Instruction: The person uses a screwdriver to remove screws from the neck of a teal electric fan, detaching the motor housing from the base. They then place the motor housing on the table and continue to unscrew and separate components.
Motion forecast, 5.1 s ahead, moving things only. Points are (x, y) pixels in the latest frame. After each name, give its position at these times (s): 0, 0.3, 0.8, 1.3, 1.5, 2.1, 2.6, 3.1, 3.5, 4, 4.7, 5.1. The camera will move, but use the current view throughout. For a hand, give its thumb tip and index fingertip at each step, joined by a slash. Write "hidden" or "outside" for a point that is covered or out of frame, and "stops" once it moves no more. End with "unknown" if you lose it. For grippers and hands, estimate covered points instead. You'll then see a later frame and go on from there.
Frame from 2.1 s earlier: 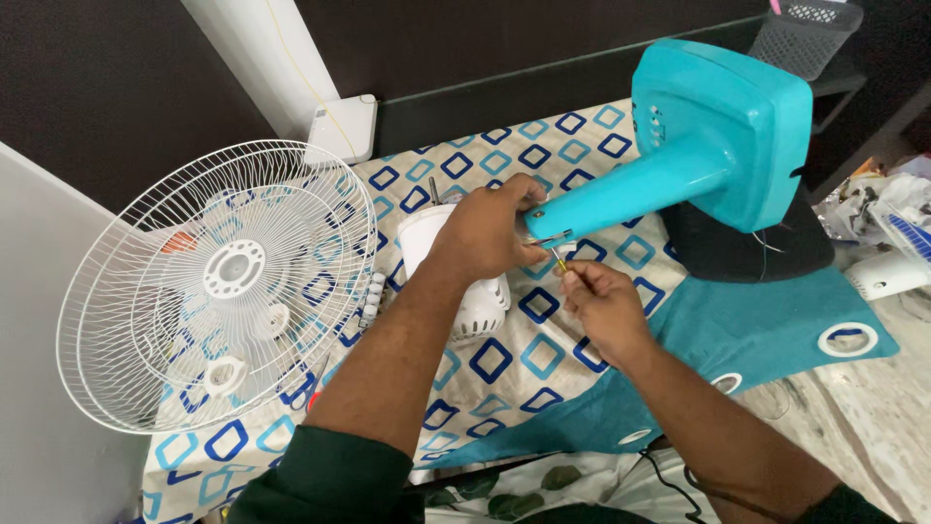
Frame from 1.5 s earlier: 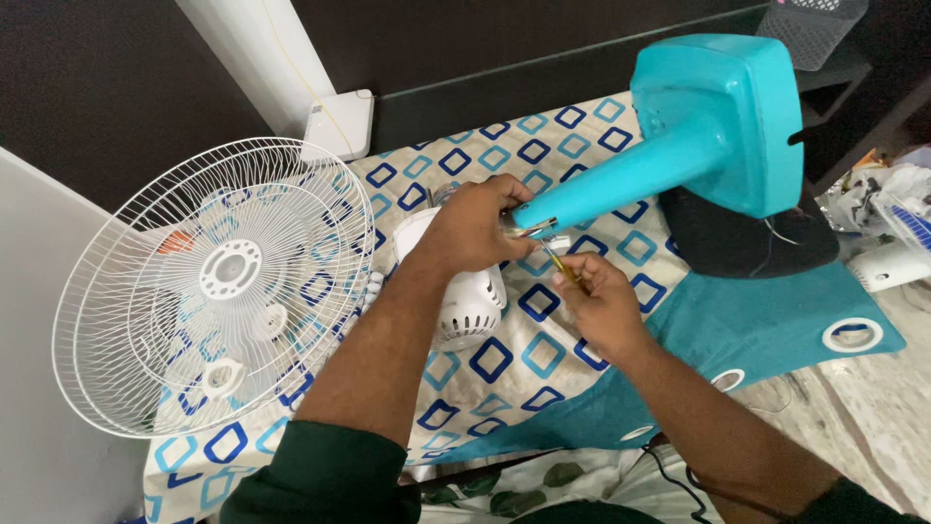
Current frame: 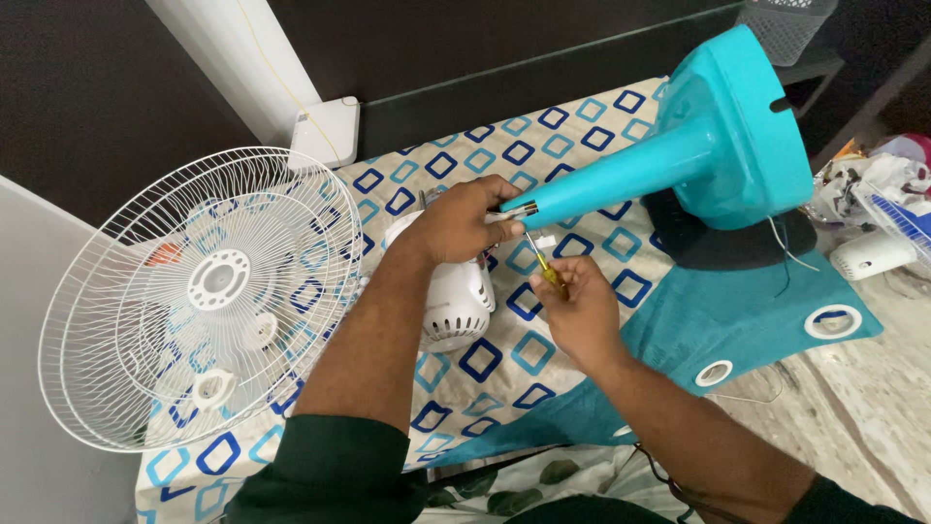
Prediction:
teal table fan body with white motor housing: (628, 172) (623, 174) (616, 178) (612, 172) (612, 177) (604, 166) (599, 164) (596, 167) (596, 163) stops
left hand: (524, 231)/(521, 199) (521, 245)/(514, 205) (518, 259)/(506, 208) (518, 254)/(504, 207) (518, 258)/(503, 209) (517, 248)/(498, 203) (516, 248)/(496, 204) (517, 248)/(498, 203) (514, 245)/(503, 194) (516, 249)/(506, 202) (517, 246)/(506, 201) (517, 243)/(505, 194)
right hand: (535, 278)/(541, 271) (548, 265)/(531, 280) (561, 259)/(542, 275) (547, 262)/(530, 281) (542, 272)/(535, 278) (543, 266)/(532, 268) (546, 261)/(532, 277) (554, 250)/(543, 278) (537, 270)/(527, 271) (552, 250)/(543, 281) (552, 247)/(548, 279) (559, 271)/(568, 289)

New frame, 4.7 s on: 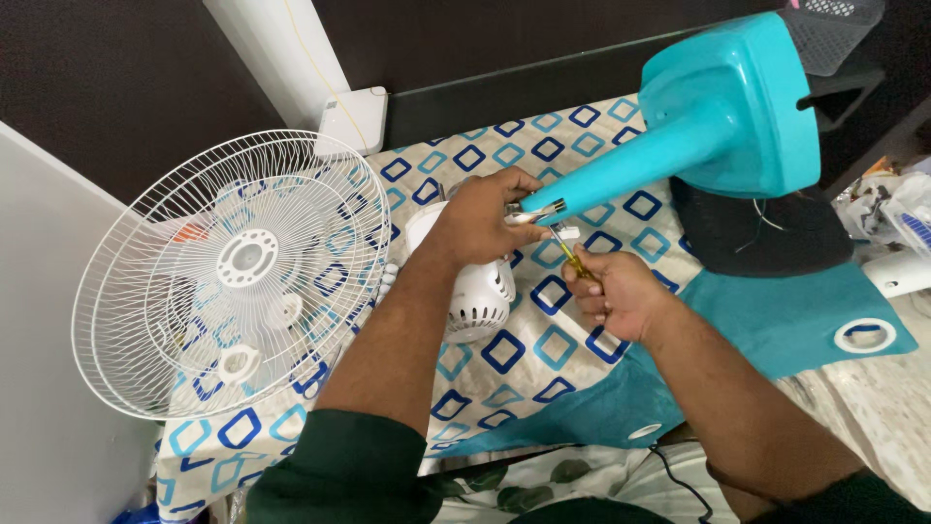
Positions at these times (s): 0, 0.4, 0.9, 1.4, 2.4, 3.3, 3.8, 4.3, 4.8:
right hand: (579, 245)/(573, 277) (584, 269)/(592, 289) (566, 237)/(556, 246) (575, 240)/(557, 239) (563, 245)/(552, 242) (585, 243)/(573, 246) (603, 221)/(576, 257) (570, 236)/(566, 233) (561, 245)/(552, 239)

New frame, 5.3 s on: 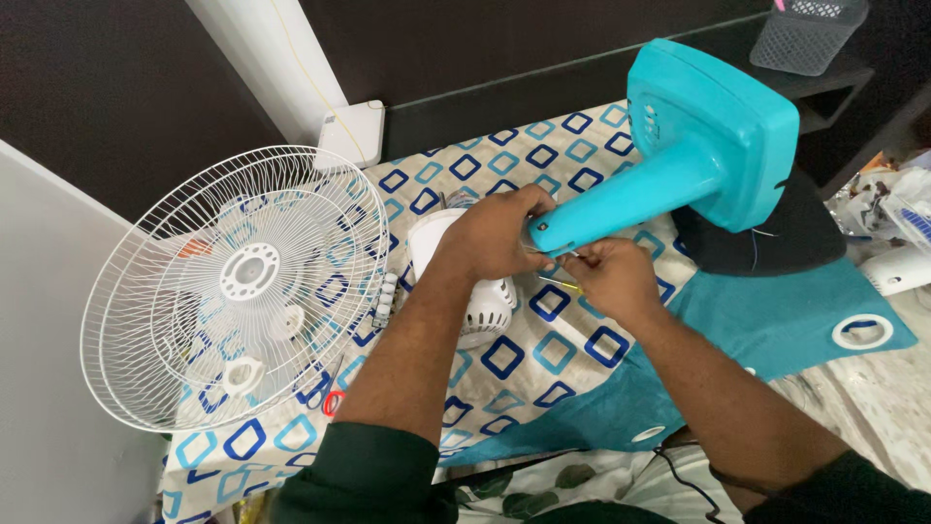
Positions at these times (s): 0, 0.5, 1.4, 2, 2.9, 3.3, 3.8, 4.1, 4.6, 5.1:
teal table fan body with white motor housing: (628, 196) (632, 199) (621, 208) (611, 212) (648, 194) (651, 217) stops
left hand: (545, 272)/(546, 211) (544, 273)/(552, 214) (458, 274)/(410, 249) (473, 243)/(442, 241) (500, 264)/(391, 201) (511, 288)/(414, 228) (504, 271)/(424, 217) (503, 268)/(424, 217) (497, 306)/(412, 260) (443, 373)/(428, 358)
right hand: (566, 262)/(566, 263) (574, 253)/(564, 254) (644, 201)/(636, 201) (637, 190)/(627, 197) (714, 174)/(670, 163) (700, 195)/(656, 198) (700, 211)/(654, 214) (700, 208)/(649, 213) (651, 234)/(624, 253) (562, 312)/(565, 313)

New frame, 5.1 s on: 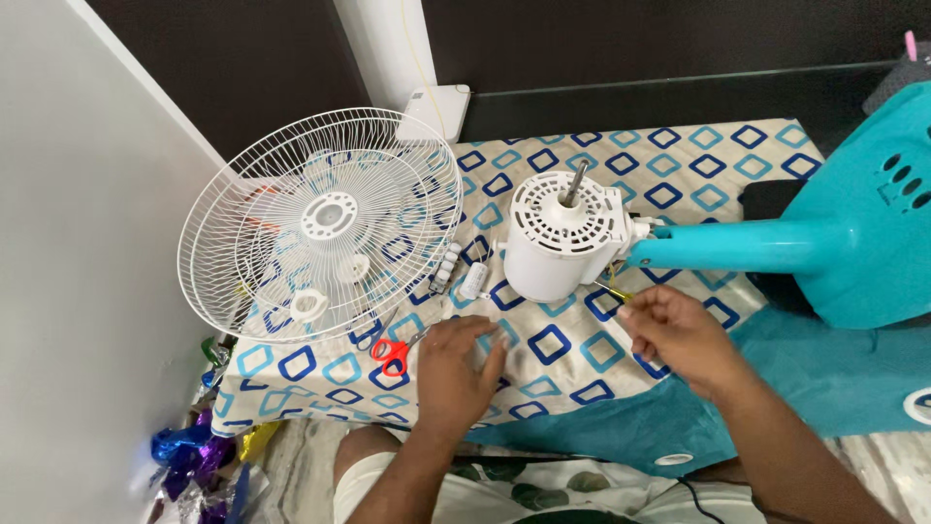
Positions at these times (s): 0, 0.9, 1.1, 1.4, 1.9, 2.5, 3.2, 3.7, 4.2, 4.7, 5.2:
left hand: (502, 343)/(490, 326) (417, 337)/(413, 322) (415, 333)/(410, 320) (412, 331)/(411, 318) (415, 331)/(412, 318) (419, 332)/(411, 315) (416, 341)/(412, 320) (412, 346)/(411, 327) (410, 350)/(409, 332) (427, 342)/(420, 328) (522, 318)/(501, 281)
right hand: (625, 312)/(626, 315) (453, 338)/(441, 310) (448, 337)/(440, 312) (452, 339)/(441, 325) (449, 344)/(438, 324) (451, 342)/(443, 319) (453, 338)/(460, 325) (450, 332)/(454, 319) (470, 328)/(470, 322) (580, 322)/(570, 316) (684, 230)/(676, 218)

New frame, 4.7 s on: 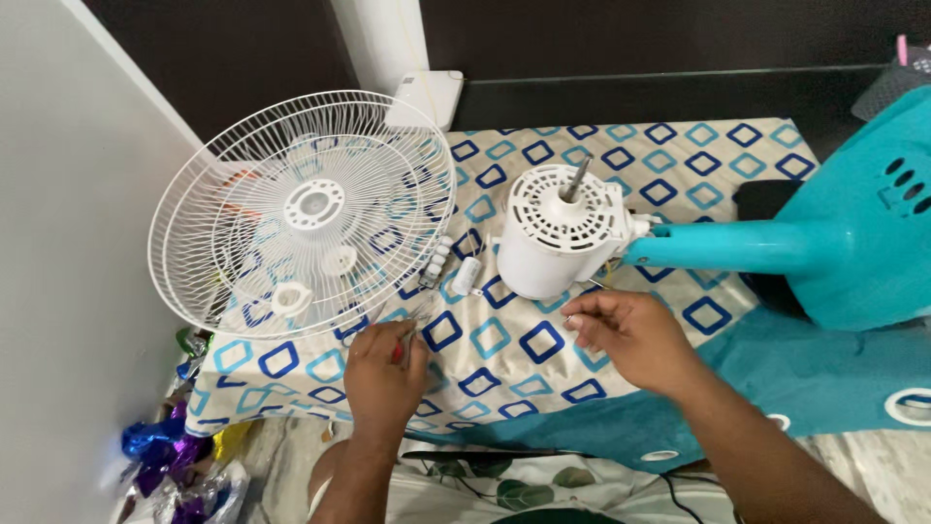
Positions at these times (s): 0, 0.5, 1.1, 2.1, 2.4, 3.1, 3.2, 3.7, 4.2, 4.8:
yellow screwdriver: (637, 302) (637, 302) (637, 302) (637, 302) (637, 302) (637, 302) (634, 301) (615, 298) (598, 295) (646, 312)
left hand: (418, 340)/(412, 325) (517, 318)/(497, 279) (520, 311)/(498, 273) (524, 314)/(503, 277) (525, 314)/(504, 280) (527, 315)/(511, 285) (529, 315)/(511, 286) (541, 315)/(503, 255) (539, 317)/(502, 260) (534, 315)/(499, 263)
right hand: (575, 323)/(566, 315) (686, 233)/(678, 220) (675, 238)/(663, 227) (666, 239)/(664, 226) (677, 240)/(680, 228) (589, 338)/(615, 265) (581, 331)/(603, 265) (579, 332)/(585, 273) (598, 311)/(590, 298) (622, 323)/(621, 283)

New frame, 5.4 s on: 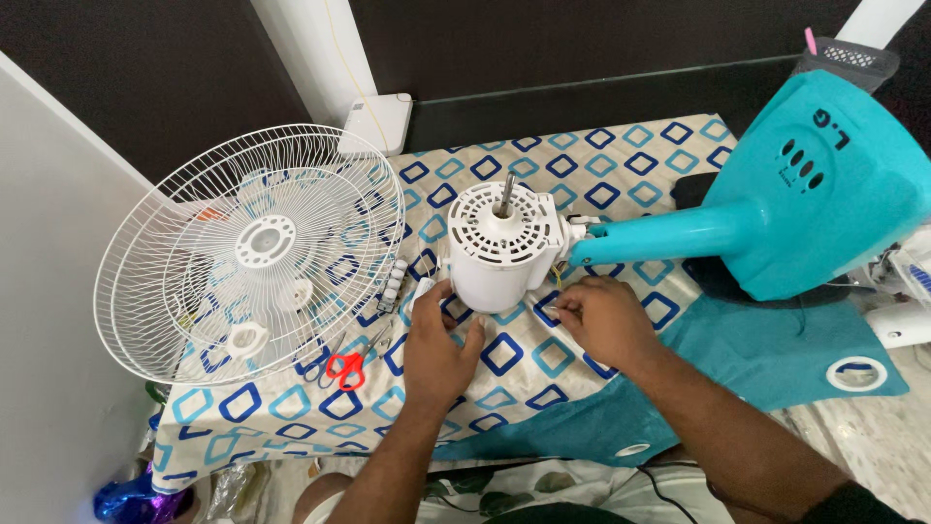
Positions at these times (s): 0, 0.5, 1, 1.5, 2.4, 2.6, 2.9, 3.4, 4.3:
yellow screwdriver: (567, 309) (563, 318) (579, 335) (578, 321) (575, 323) (574, 323) (571, 325) (599, 324) (603, 319)
left hand: (481, 323)/(446, 283) (471, 320)/(441, 285) (538, 348)/(538, 336) (509, 342)/(500, 334) (483, 324)/(477, 328) (482, 323)/(476, 329) (488, 339)/(482, 341) (557, 333)/(553, 342) (547, 248)/(568, 186)
right hand: (558, 315)/(561, 307) (562, 314)/(569, 304) (548, 336)/(558, 325) (552, 328)/(559, 322) (552, 329)/(560, 324) (552, 329)/(560, 324) (551, 331)/(557, 317) (565, 334)/(554, 322) (625, 211)/(630, 207)

